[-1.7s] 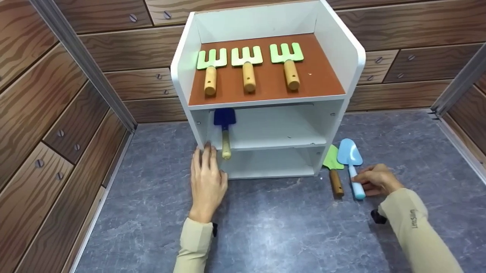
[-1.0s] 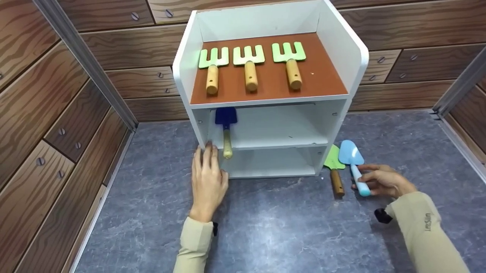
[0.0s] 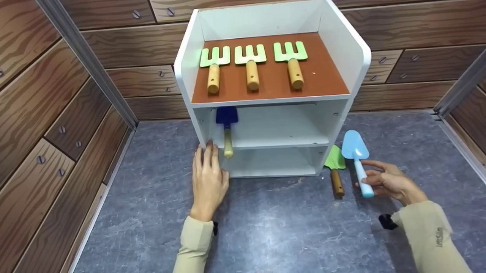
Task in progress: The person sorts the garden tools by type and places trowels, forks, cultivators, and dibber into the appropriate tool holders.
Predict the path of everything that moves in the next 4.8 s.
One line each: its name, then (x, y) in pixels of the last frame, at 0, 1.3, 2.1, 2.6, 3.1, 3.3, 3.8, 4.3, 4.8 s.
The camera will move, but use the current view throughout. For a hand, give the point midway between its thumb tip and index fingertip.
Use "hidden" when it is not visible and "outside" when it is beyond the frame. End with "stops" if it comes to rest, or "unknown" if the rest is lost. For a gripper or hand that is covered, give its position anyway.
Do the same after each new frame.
light blue plastic trowel: (357, 159) (350, 168) (349, 174) (343, 174) (331, 171) (327, 169) (316, 163) (306, 155) (296, 146)
right hand: (363, 173) (360, 183) (357, 190) (352, 191) (341, 188) (336, 185) (328, 179) (319, 172) (309, 163)

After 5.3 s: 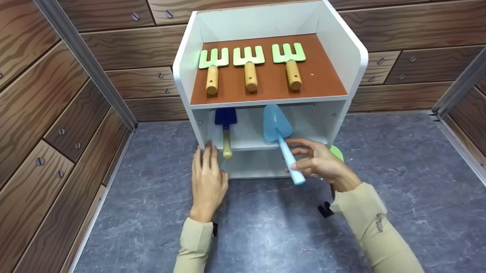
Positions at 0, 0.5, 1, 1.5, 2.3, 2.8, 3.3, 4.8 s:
light blue plastic trowel: (280, 140) (275, 135) (267, 129) (260, 128) (254, 125) stops
right hand: (295, 156) (287, 150) (279, 144) (271, 139) (264, 138) (277, 140) (291, 147) (328, 161)

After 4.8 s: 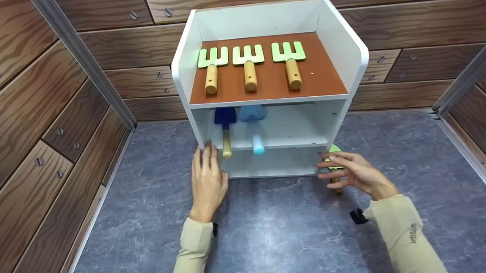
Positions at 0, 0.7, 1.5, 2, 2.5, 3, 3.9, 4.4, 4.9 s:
green trowel with wooden handle: (333, 167) (333, 167) (333, 167) (333, 167) (333, 167) (327, 167) (345, 161) (348, 169) (348, 173)
right hand: (328, 160) (343, 159) (351, 163) (351, 166) (344, 170) (338, 177) (353, 174) (357, 177) (359, 180)

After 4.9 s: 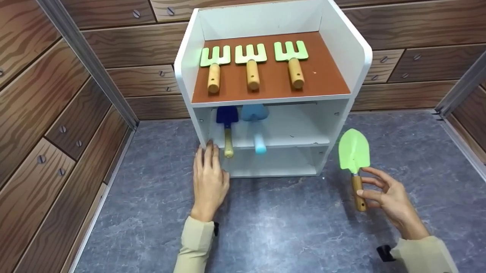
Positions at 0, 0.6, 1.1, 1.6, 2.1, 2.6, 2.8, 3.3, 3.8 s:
green trowel with wooden handle: (355, 171) (346, 171) (331, 164) (317, 154) (303, 141) (297, 128) (294, 125) (294, 120) (292, 119)
right hand: (361, 180) (354, 181) (341, 175) (328, 164) (315, 151) (308, 141) (305, 138) (303, 135) (299, 134)

